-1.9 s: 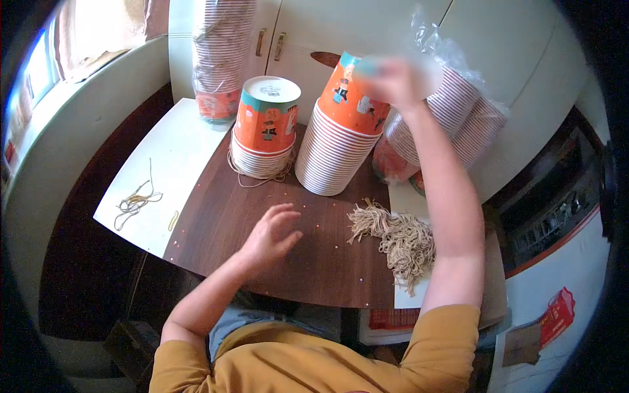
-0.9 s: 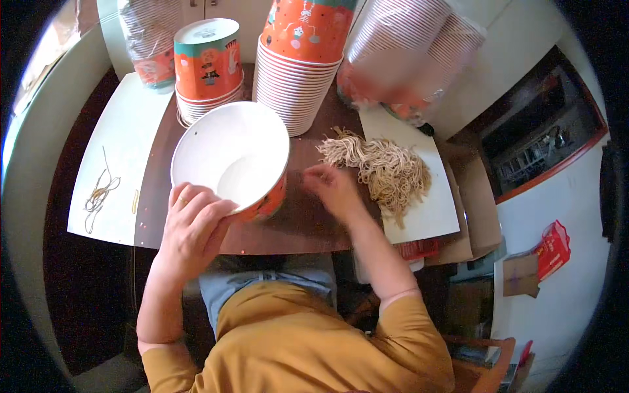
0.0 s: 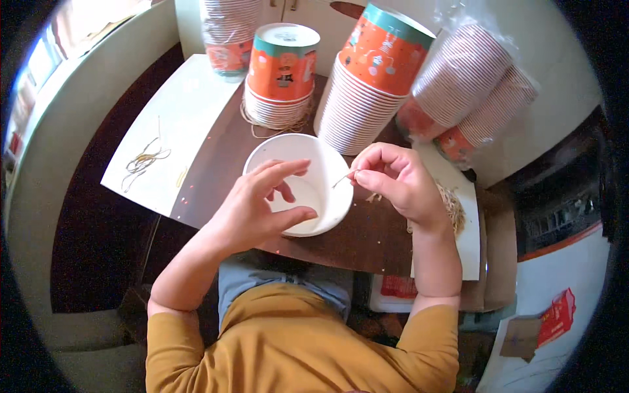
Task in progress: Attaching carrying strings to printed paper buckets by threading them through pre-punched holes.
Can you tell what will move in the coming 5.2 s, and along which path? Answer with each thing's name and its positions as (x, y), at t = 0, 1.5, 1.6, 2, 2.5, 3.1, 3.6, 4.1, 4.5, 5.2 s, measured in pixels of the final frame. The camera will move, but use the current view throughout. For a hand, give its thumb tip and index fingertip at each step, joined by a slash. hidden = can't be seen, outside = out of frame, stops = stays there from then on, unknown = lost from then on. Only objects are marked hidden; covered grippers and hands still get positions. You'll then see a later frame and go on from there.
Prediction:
orange printed paper bucket: (300, 185) (300, 185) (300, 185) (337, 203) (338, 206) (344, 203) (345, 203) (337, 201) (314, 171) (304, 172)
beige carrying string: (346, 177) (365, 167) (367, 167) (287, 188) (360, 235) (367, 256) (366, 258) (295, 212) (292, 208) (287, 249)
left hand: (311, 216)/(310, 165) (275, 189)/(277, 176) (275, 189)/(277, 176) (276, 201)/(280, 179) (270, 208)/(275, 188) (270, 199)/(276, 186) (273, 198)/(279, 186) (260, 205)/(264, 211) (273, 197)/(282, 200) (282, 223)/(287, 215)
right hand: (360, 177)/(356, 174) (297, 180)/(298, 182) (299, 179)/(300, 182) (292, 187)/(291, 192) (297, 187)/(298, 192) (299, 190)/(301, 194) (292, 191)/(293, 194) (308, 268)/(311, 212) (319, 222)/(321, 220) (303, 214)/(302, 196)

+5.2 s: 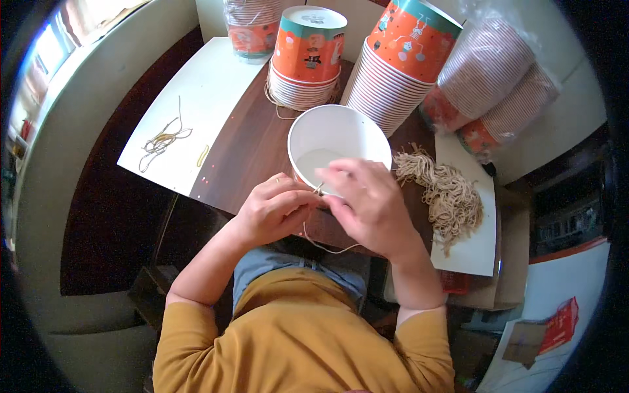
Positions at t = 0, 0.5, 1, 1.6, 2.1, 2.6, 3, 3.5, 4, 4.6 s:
orange printed paper bucket: (338, 155) (330, 156) (291, 137) (277, 136) (268, 141) (263, 141) (263, 142) (275, 138) (286, 158) (328, 167)
beige carrying string: (313, 234) (311, 220) (298, 218) (283, 207) (282, 200) (279, 201) (274, 199) (284, 199) (272, 210) (285, 171)
left hand: (308, 207)/(314, 198) (307, 212)/(309, 206) (285, 190)/(280, 190) (279, 193)/(273, 191) (272, 199)/(271, 190) (275, 202)/(275, 194) (262, 203)/(260, 201) (272, 194)/(271, 191) (262, 207)/(262, 210) (168, 118)/(187, 117)
right hand: (331, 198)/(332, 180) (323, 213)/(326, 211) (302, 193)/(303, 186) (290, 190)/(280, 184) (290, 192)/(279, 187) (287, 185)/(277, 186) (290, 187)/(278, 187) (290, 195)/(289, 184) (277, 206)/(284, 200) (374, 212)/(378, 207)

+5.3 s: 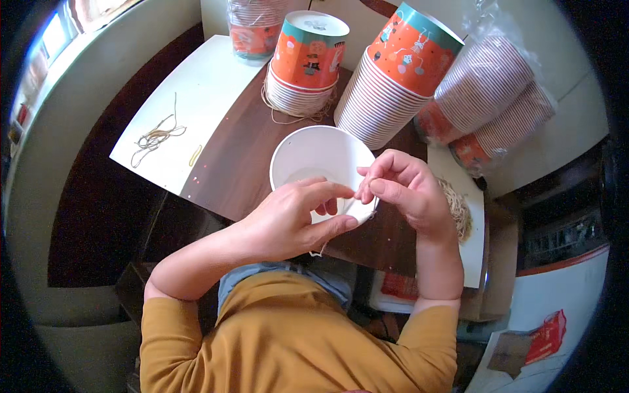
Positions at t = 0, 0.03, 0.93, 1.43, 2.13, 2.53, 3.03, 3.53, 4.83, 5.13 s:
orange printed paper bucket: (322, 172) (322, 172) (322, 172) (322, 172) (322, 172) (322, 172) (367, 191) (367, 189) (362, 192) (366, 190)
beige carrying string: (344, 211) (349, 212) (373, 176) (392, 176) (352, 191) (363, 195) (403, 185) (400, 185) (335, 209) (335, 224)
left hand: (348, 225)/(349, 214) (351, 225)/(350, 215) (325, 202)/(328, 216) (389, 163)/(379, 173) (349, 186)/(366, 155) (334, 174)/(341, 147) (309, 186)/(310, 177) (311, 185)/(313, 176) (300, 200)/(299, 204) (312, 207)/(319, 211)
right hand: (373, 187)/(371, 183) (374, 186)/(371, 183) (419, 160)/(417, 159) (384, 180)/(366, 128) (355, 191)/(351, 135) (345, 182)/(342, 171) (336, 183)/(336, 185) (330, 180)/(330, 182) (331, 239)/(341, 207) (341, 237)/(347, 225)

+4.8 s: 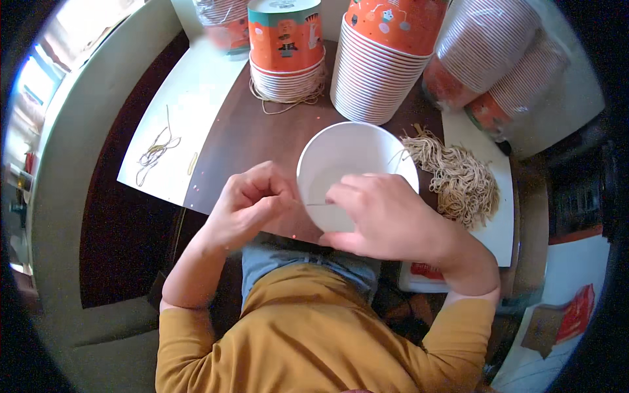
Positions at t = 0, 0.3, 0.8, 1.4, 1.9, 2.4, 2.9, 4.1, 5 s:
orange printed paper bucket: (356, 181) (356, 180) (354, 196) (361, 190) (356, 190) (306, 160) (286, 158) (260, 163) (259, 165)
beige carrying string: (329, 203) (329, 221) (314, 190) (382, 175) (354, 187) (291, 153) (272, 157) (255, 167) (261, 165)
left hand: (288, 198)/(288, 203) (301, 204)/(311, 207) (301, 212)/(299, 209) (308, 219)/(304, 212) (303, 229)/(301, 227) (298, 219)/(294, 216) (291, 221)/(286, 217) (280, 224)/(276, 219) (273, 227)/(272, 221)
right hand: (328, 236)/(337, 200) (335, 235)/(342, 221) (323, 157)/(323, 145) (327, 217)/(326, 208) (318, 241)/(322, 236) (317, 224)/(313, 213) (296, 222)/(300, 215) (295, 219)/(288, 217) (284, 228)/(287, 225)

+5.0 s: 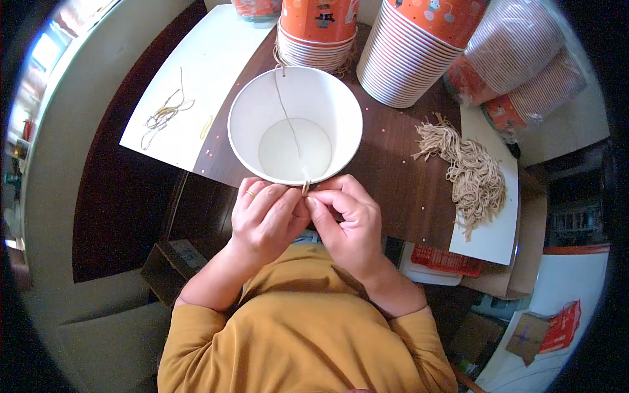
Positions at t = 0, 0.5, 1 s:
orange printed paper bucket: (295, 127) (280, 126) (279, 123)
beige carrying string: (292, 130) (278, 135) (273, 130)
right hand: (311, 198)/(313, 197) (312, 188)/(299, 184) (306, 197)/(309, 188)

